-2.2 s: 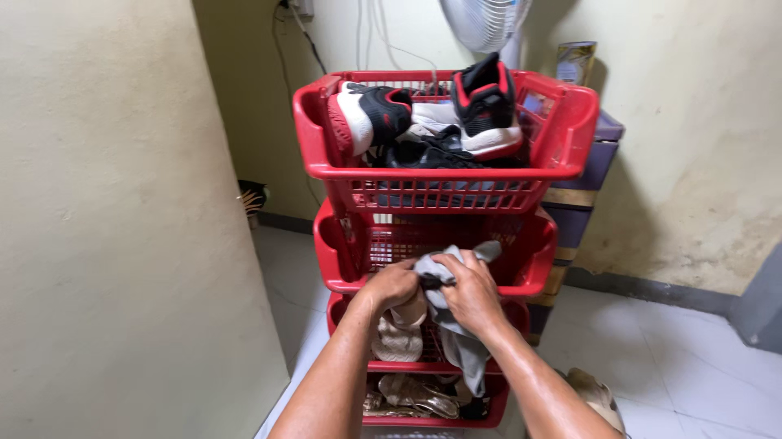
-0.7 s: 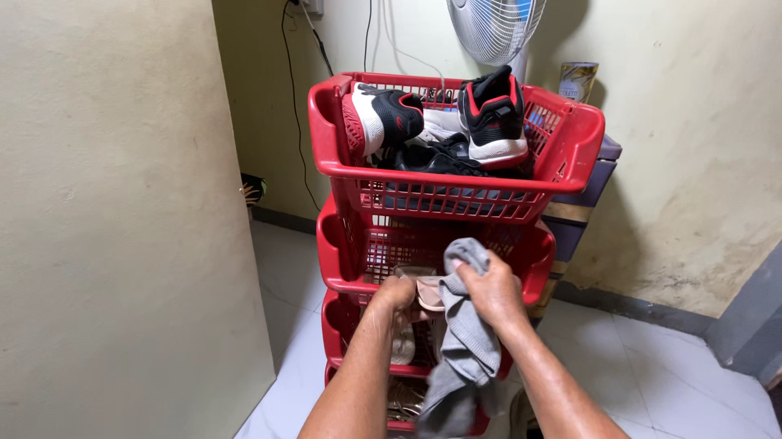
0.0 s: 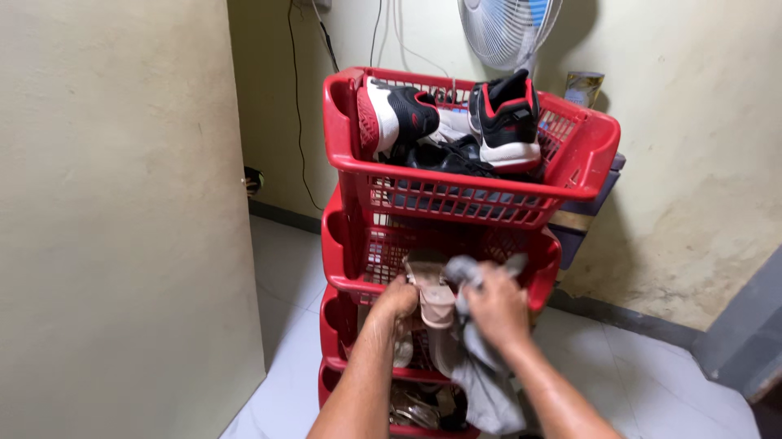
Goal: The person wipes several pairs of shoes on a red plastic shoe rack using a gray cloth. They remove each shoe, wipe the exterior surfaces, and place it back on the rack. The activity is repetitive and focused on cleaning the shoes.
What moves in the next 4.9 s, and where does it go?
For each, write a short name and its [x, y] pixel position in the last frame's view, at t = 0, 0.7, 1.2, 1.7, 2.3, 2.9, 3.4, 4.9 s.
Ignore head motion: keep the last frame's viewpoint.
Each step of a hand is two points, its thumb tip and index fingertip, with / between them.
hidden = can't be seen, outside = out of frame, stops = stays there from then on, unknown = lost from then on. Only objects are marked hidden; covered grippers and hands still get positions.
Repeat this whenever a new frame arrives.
gray cloth: [484, 354] [474, 334] [471, 334] [469, 319] [474, 327] [474, 340] [473, 334] [506, 324]
left hand: [431, 288]/[436, 276] [426, 285]/[415, 268] [425, 286]/[412, 263] [422, 289]/[409, 269] [426, 280]/[414, 263] [426, 281]/[416, 260] [421, 287]/[420, 278] [424, 314]/[420, 277]
right hand: [467, 288]/[479, 273] [465, 277]/[477, 267] [463, 276]/[477, 265] [440, 264]/[441, 245] [439, 284]/[437, 275] [451, 303]/[449, 289] [464, 294]/[468, 272] [491, 280]/[489, 268]

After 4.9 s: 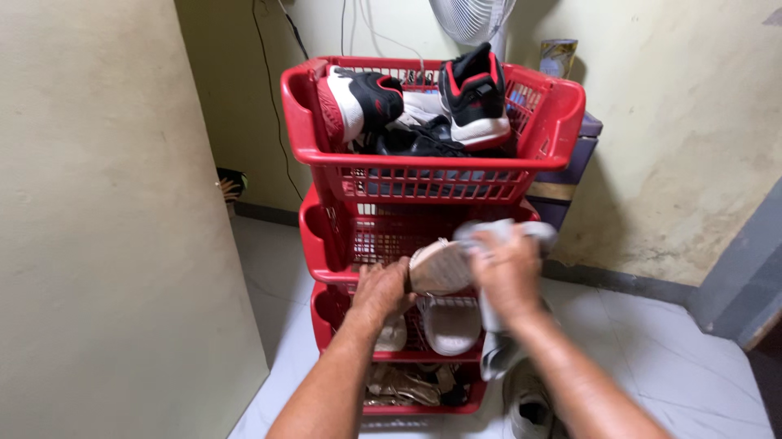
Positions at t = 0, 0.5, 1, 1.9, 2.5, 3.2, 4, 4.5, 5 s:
gray cloth: [496, 299] [504, 305] [507, 343] [487, 323] [500, 305] [503, 332] [493, 291] [503, 296] [499, 304]
left hand: [415, 297]/[408, 261] [411, 302]/[404, 275] [413, 305]/[404, 275] [418, 306]/[411, 280] [409, 286]/[407, 250] [418, 303]/[415, 255] [420, 297]/[416, 253] [423, 292]/[418, 253] [420, 294]/[412, 246]
right hand: [478, 257]/[475, 244] [502, 252]/[504, 234] [485, 322]/[476, 303] [485, 269]/[492, 246] [496, 253]/[508, 229] [474, 282]/[460, 252] [466, 221]/[474, 212] [462, 242]/[459, 237] [469, 245]/[469, 231]

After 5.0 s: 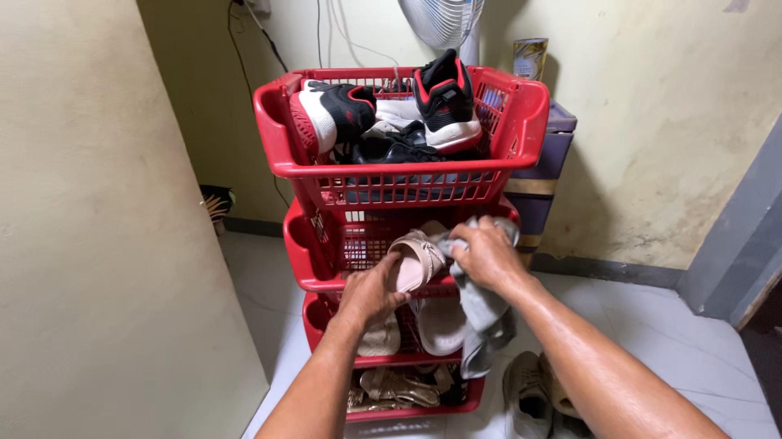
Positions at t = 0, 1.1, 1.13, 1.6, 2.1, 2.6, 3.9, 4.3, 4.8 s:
gray cloth: [484, 302] [426, 311] [426, 312] [434, 333] [441, 320] [437, 323] [441, 323] [470, 320] [453, 317]
pale pink sandal: [411, 262] [399, 255] [398, 255] [405, 243] [407, 243] [408, 243] [411, 244] [416, 254] [417, 248]
left hand: [407, 297]/[396, 250] [404, 291]/[382, 239] [404, 291]/[382, 239] [401, 289]/[392, 239] [402, 289]/[395, 242] [409, 287]/[396, 239] [407, 283]/[395, 237] [409, 281]/[398, 243] [413, 278]/[406, 248]
right hand: [451, 246]/[451, 231] [414, 269]/[411, 253] [414, 269]/[411, 253] [408, 265]/[405, 252] [412, 261]/[419, 252] [420, 272]/[408, 251] [420, 270]/[420, 266] [452, 268]/[454, 247] [436, 266]/[441, 253]

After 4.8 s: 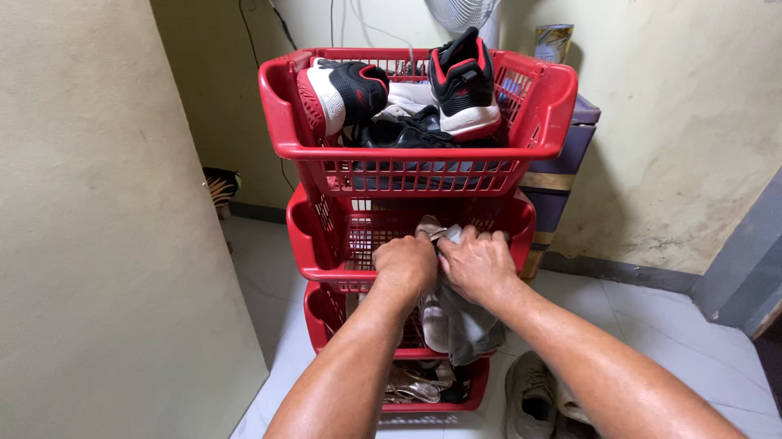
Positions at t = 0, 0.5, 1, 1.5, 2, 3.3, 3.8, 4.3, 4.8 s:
gray cloth: [464, 312] [459, 313] [467, 318] [452, 302] [450, 299] [511, 263] stops
pale pink sandal: [429, 239] [427, 239] [414, 250] [397, 241] [395, 245] [396, 242] [396, 236] [389, 212] [386, 214]
left hand: [424, 270]/[417, 239] [420, 280]/[407, 242] [414, 282]/[397, 249] [400, 280]/[379, 243] [394, 261]/[376, 251] [384, 257]/[389, 240] [373, 247]/[361, 231] [381, 227]/[374, 222] [366, 243]/[365, 244]
right hand: [448, 259]/[453, 246] [439, 270]/[432, 258] [461, 266]/[450, 248] [448, 254]/[461, 235] [445, 250]/[454, 237] [411, 262]/[410, 236] [417, 254]/[427, 242] [400, 205]/[405, 191] [404, 225]/[391, 211]

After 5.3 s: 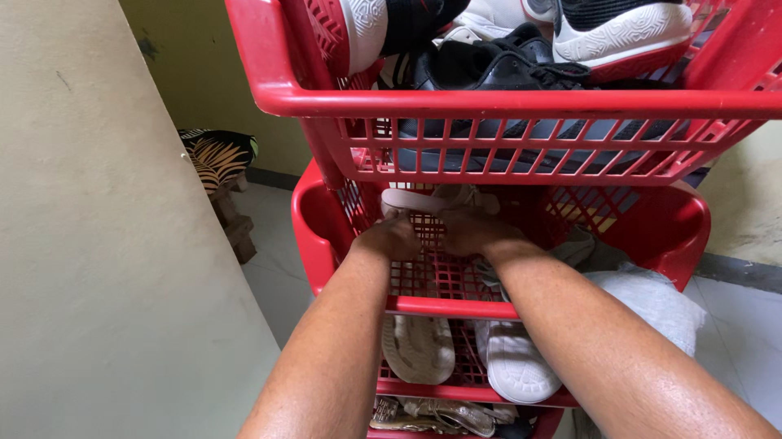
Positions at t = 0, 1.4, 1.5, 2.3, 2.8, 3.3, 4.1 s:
gray cloth: [641, 311] [641, 311] [641, 311] [625, 333] [628, 353] stops
left hand: [415, 244]/[421, 222] [441, 307]/[435, 300] [438, 311]/[432, 305] [451, 269]/[441, 257] outside outside outside
right hand: [444, 240]/[434, 226] [477, 305]/[477, 298] [476, 307]/[474, 298] [656, 299]/[627, 271] outside outside outside

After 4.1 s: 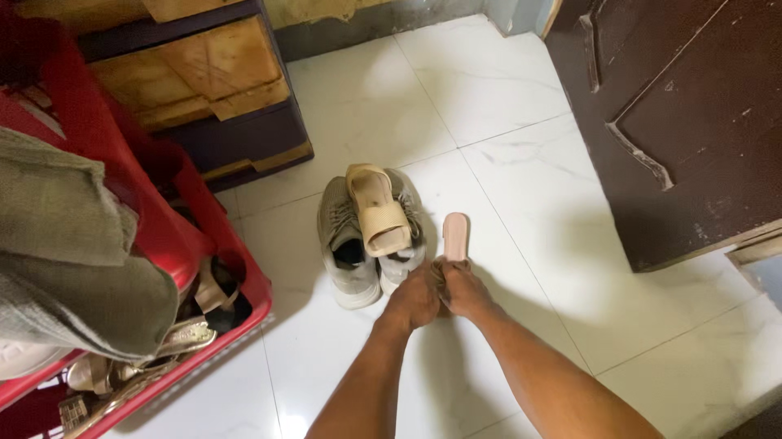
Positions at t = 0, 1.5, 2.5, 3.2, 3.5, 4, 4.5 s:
gray cloth: [67, 250] [67, 250] [67, 250] [180, 138] [181, 178] outside [119, 163]
pale pink sandal: [455, 256] hidden hidden hidden hidden outside hidden
left hand: [434, 286]/[439, 269] [207, 241]/outside outside outside outside outside outside
right hand: [445, 291]/[444, 262] [142, 190]/[87, 119] outside outside outside outside outside

